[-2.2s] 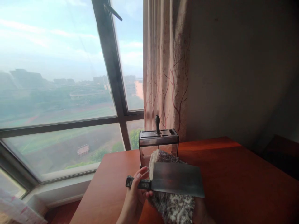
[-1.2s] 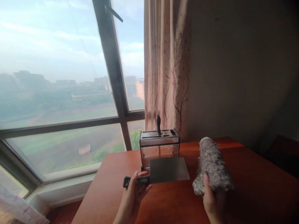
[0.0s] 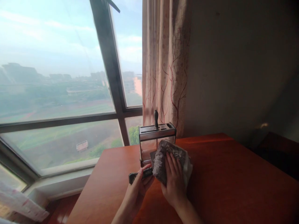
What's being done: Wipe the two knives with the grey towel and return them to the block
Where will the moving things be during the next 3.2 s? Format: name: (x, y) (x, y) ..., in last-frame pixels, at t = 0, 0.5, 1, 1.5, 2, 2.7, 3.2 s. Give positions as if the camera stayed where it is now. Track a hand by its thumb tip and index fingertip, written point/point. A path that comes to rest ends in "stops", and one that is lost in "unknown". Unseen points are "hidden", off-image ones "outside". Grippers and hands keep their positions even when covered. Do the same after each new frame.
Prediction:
cleaver with dark handle: (153, 163) (151, 169) (153, 163) (147, 176) (157, 163) (157, 169) (158, 164)
fluffy grey towel: (170, 162) (172, 163) (172, 163) (170, 166) (178, 160) (177, 162) (180, 160)
left hand: (143, 169)/(149, 165) (144, 171)/(151, 167) (141, 170)/(150, 166) (143, 171)/(151, 167) (143, 171)/(151, 167) (146, 176)/(152, 171) (143, 173)/(149, 168)
right hand: (162, 177)/(165, 157) (161, 179)/(164, 158) (161, 181)/(165, 160) (162, 183)/(161, 162) (169, 173)/(174, 156) (166, 176)/(168, 157) (171, 172)/(178, 155)

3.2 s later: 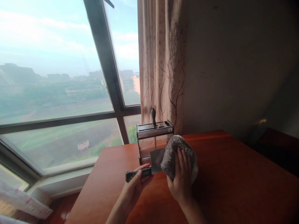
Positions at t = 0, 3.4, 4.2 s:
cleaver with dark handle: (156, 162) (158, 161) (152, 157)
fluffy grey towel: (178, 157) (176, 186) (186, 162)
left hand: (141, 170)/(147, 165) (135, 165)/(142, 169) (136, 165)/(138, 163)
right hand: (170, 169)/(176, 152) (189, 159)/(182, 155) (187, 164)/(188, 158)

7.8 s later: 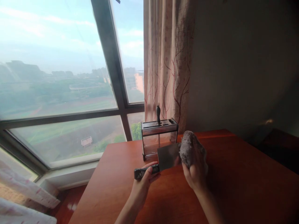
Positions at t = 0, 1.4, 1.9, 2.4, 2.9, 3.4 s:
cleaver with dark handle: (164, 158) (162, 157) (172, 170) (159, 171) (157, 178) (166, 170)
fluffy grey towel: (192, 151) (186, 148) (193, 147) (175, 158) (176, 170) (186, 167)
left hand: (152, 167)/(155, 164) (149, 168)/(153, 163) (156, 175)/(159, 170) (151, 174)/(154, 167) (152, 173)/(159, 168) (151, 170)/(159, 172)
right hand: (185, 158)/(190, 146) (179, 163)/(178, 145) (196, 154)/(189, 139) (171, 172)/(167, 145) (166, 177)/(168, 159) (180, 174)/(180, 154)

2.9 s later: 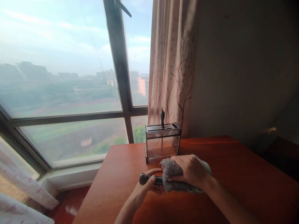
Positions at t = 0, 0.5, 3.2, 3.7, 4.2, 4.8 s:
cleaver with dark handle: (160, 181) (169, 174) (168, 157) (168, 157) (169, 153) (169, 157)
fluffy grey towel: (178, 174) (188, 172) (182, 174) (181, 169) (183, 164) (184, 162)
left hand: (155, 176)/(161, 171) (153, 173)/(161, 175) (152, 171)/(159, 167) (152, 170)/(160, 168) (155, 171)/(163, 169) (156, 172)/(164, 171)
right hand: (169, 180)/(170, 162) (183, 178)/(183, 158) (194, 164)/(176, 161) (190, 157)/(184, 154) (195, 157)/(187, 151) (193, 154)/(188, 150)

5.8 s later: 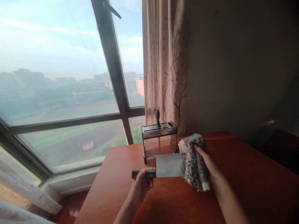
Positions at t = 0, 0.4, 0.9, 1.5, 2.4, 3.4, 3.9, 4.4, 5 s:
cleaver with dark handle: (164, 166) (163, 162) (167, 160) (168, 154) (166, 152) (165, 154) (157, 154) (144, 159) (147, 171)
fluffy grey towel: (195, 162) (193, 165) (189, 163) (167, 169) (164, 168) (159, 166) (149, 168) (132, 168) (129, 169)
left hand: (146, 169)/(153, 171) (145, 167)/(152, 168) (151, 170)/(159, 169) (157, 174)/(153, 160) (150, 172)/(158, 172) (136, 169)/(148, 162) (155, 175)/(152, 163) (130, 165)/(133, 160) (126, 163)/(129, 158)
right hand: (194, 145)/(191, 146) (195, 149)/(189, 151) (202, 156)/(193, 151) (173, 160)/(168, 157) (171, 160)/(169, 156) (179, 162)/(181, 155) (169, 167)/(168, 161) (158, 176)/(155, 171) (153, 186)/(157, 201)

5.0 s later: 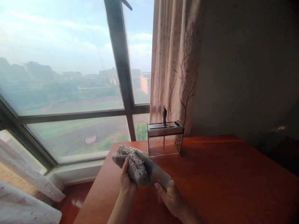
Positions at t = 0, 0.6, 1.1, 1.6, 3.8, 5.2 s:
cleaver with dark handle: (150, 168) (154, 169) (152, 171) (152, 172) (147, 174) (150, 172)
fluffy grey towel: (133, 165) (121, 162) (132, 163) (133, 165) (121, 164) (123, 163)
left hand: (130, 159)/(132, 154) (114, 159)/(119, 152) (134, 159)/(137, 155) (136, 159)/(138, 157) (114, 160)/(119, 152) (124, 160)/(126, 154)
right hand: (156, 184)/(159, 199) (175, 180)/(177, 189) (165, 189)/(165, 196) (165, 188)/(165, 194) (165, 192)/(162, 190) (167, 187)/(163, 191)

